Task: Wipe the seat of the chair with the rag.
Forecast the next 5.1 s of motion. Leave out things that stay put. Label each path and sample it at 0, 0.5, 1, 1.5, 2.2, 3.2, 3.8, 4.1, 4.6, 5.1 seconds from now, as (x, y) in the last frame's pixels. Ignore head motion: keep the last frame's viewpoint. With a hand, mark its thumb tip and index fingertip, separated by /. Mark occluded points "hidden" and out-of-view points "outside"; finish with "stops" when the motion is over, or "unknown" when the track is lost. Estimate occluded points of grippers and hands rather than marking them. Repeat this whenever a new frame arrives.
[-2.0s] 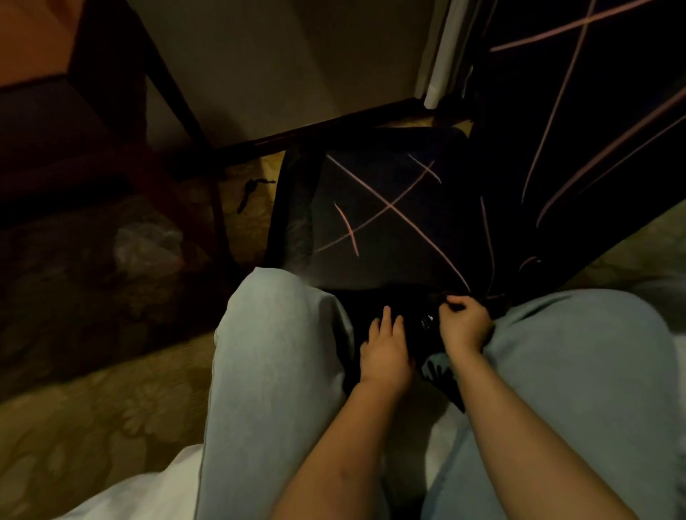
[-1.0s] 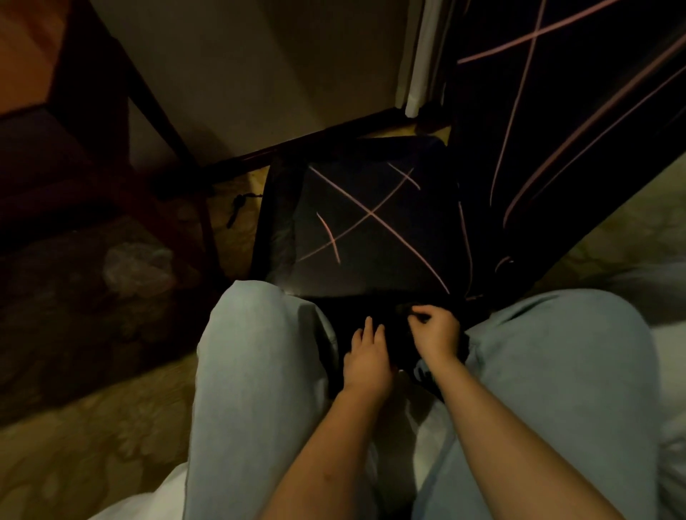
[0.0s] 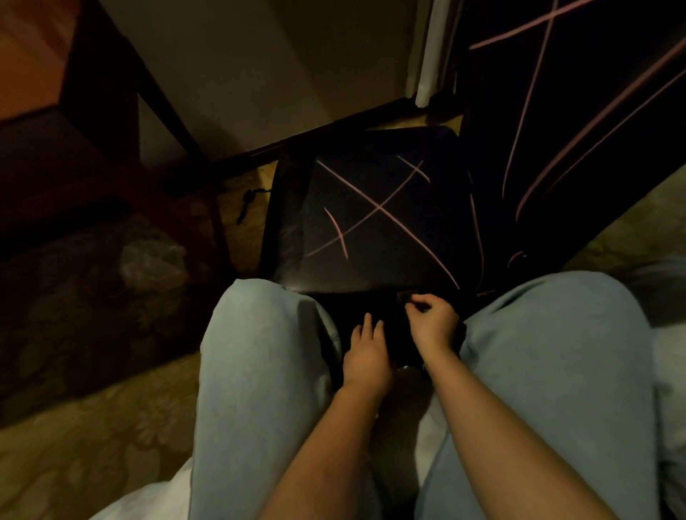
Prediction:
small dark rag: (414, 302) (491, 303) (456, 301) (494, 293) (489, 286) (474, 285) (472, 285) (469, 272) (462, 220) (457, 215)
left hand: (393, 355)/(378, 315) (398, 351)/(386, 314) (403, 356)/(387, 318) (402, 351)/(390, 316) (408, 352)/(392, 316) (413, 313)/(411, 280) (410, 256)/(402, 237) (406, 259)/(400, 238) (405, 262)/(400, 238) (400, 263)/(396, 239)
right hand: (412, 302)/(414, 296) (490, 304)/(494, 296) (453, 303)/(455, 296) (490, 289)/(499, 282) (488, 286)/(495, 274) (464, 305)/(480, 276) (474, 297)/(482, 274) (474, 285)/(480, 263) (470, 223)/(475, 203) (462, 216)/(469, 201)

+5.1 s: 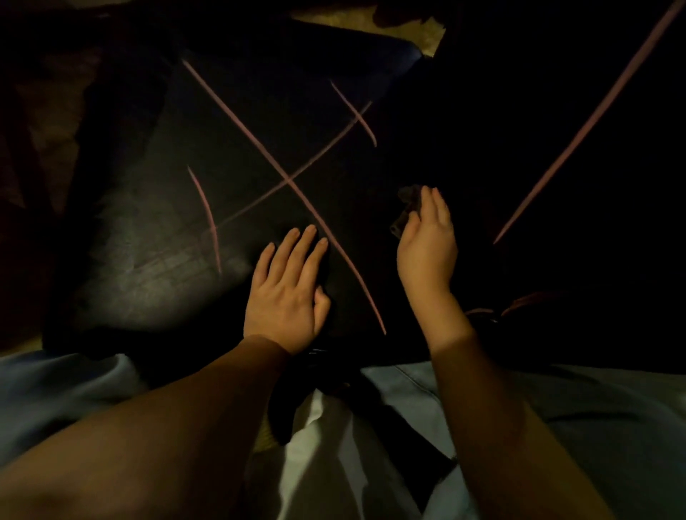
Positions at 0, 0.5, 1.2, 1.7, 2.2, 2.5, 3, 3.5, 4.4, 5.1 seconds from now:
small dark rag: (411, 207) (406, 221) (398, 275) (410, 183) (411, 240) (421, 221) (419, 231) (388, 267) (283, 284) (381, 253)
left hand: (318, 285)/(316, 240) (304, 286)/(308, 240) (306, 287)/(309, 241) (318, 285)/(314, 241) (333, 282)/(323, 239) (354, 279)/(339, 241) (265, 264)/(259, 239) (208, 288)/(193, 256) stops
right hand: (418, 211)/(430, 185) (417, 225)/(428, 200) (405, 281)/(414, 257) (421, 186)/(429, 161) (417, 249)/(425, 219) (427, 230)/(430, 199) (428, 239)/(435, 210) (397, 275)/(396, 242) (275, 300)/(283, 261) (386, 262)/(395, 231)

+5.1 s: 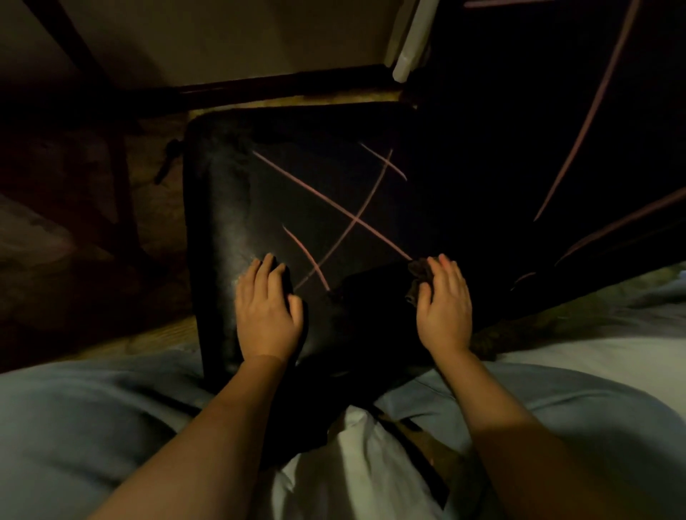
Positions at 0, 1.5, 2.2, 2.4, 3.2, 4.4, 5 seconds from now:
small dark rag: (420, 278) (417, 267) (423, 257) (423, 258) (425, 254) (426, 247) (414, 262)
black leather swivel chair: (356, 223) (370, 219) stops
left hand: (289, 295)/(279, 270) (347, 314)/(339, 279) (364, 315)/(348, 279) (369, 308)/(355, 284) (349, 271)/(340, 242) stops
right hand: (425, 284)/(431, 261) (420, 279)/(424, 251) (429, 268)/(433, 242) (429, 267)/(433, 242) (430, 264)/(433, 241) (433, 256)/(432, 231) (414, 273)/(415, 241)

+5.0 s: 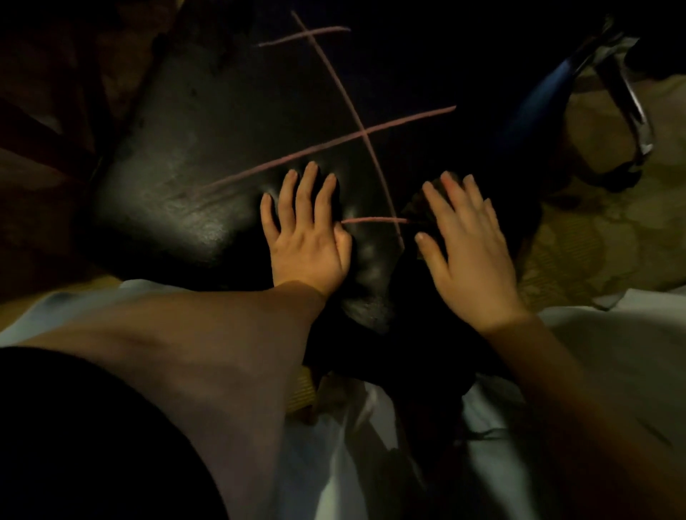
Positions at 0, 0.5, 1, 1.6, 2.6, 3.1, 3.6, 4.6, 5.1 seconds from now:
small dark rag: (423, 212) (391, 250) (458, 174) (343, 281) (359, 261) (443, 177) (411, 192) (421, 147) (375, 160)
right hand: (421, 230)/(429, 181) (390, 262)/(380, 221) (453, 182)/(473, 144) (354, 283)/(344, 247) (363, 260)/(356, 219) (443, 188)/(456, 151) (415, 200)/(417, 163) (423, 155)/(428, 121) (374, 174)/(373, 132)

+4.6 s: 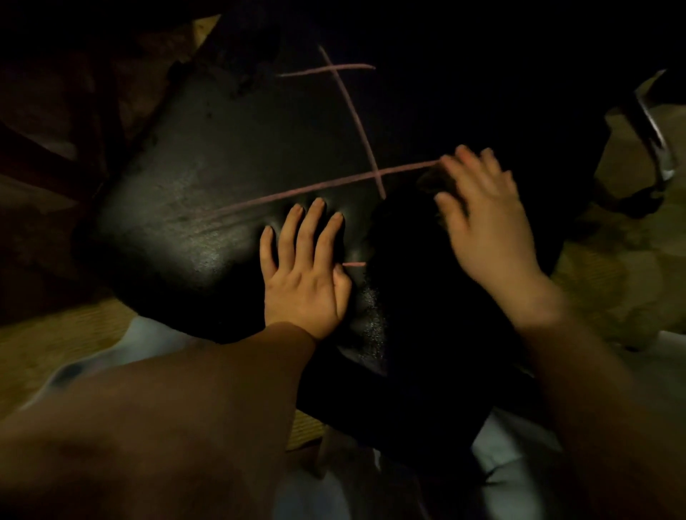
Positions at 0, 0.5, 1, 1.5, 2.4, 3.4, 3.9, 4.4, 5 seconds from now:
small dark rag: (439, 185) (391, 199) (490, 153) (380, 206) (371, 188) (366, 170) (498, 119) (362, 148) (400, 128)
right hand: (442, 194)/(446, 158) (390, 214)/(389, 170) (490, 162)/(503, 129) (378, 216)/(373, 173) (375, 200)/(372, 158) (374, 180)/(372, 137) (499, 126)/(517, 95) (372, 154)/(371, 115) (403, 137)/(411, 98)

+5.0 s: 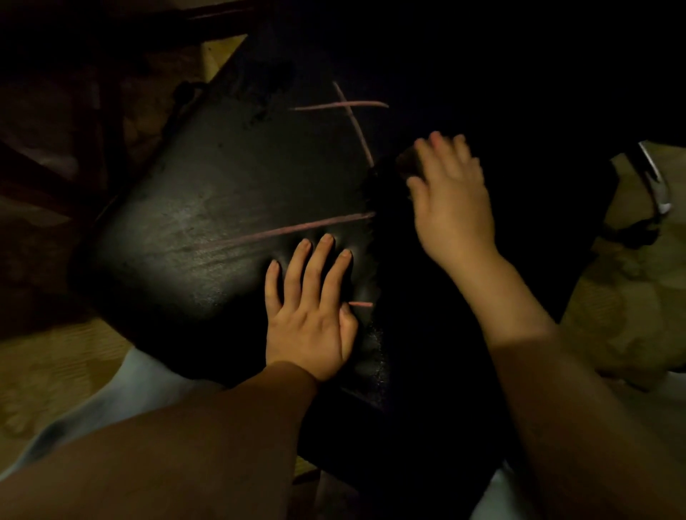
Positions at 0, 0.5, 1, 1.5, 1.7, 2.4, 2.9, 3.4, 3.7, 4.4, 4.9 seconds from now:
small dark rag: (412, 165) (457, 149) (370, 179) (460, 141) (441, 135) (423, 104) (329, 106) (401, 81) (327, 83) (344, 58) (267, 94)
right hand: (415, 175)/(422, 137) (462, 155)/(471, 123) (378, 190)/(376, 150) (464, 149)/(475, 119) (442, 141)/(457, 110) (427, 108)/(440, 79) (338, 111)/(341, 71) (405, 85)/(419, 56) (335, 86)/(341, 48) (348, 62)/(362, 27) (267, 92)/(257, 57)

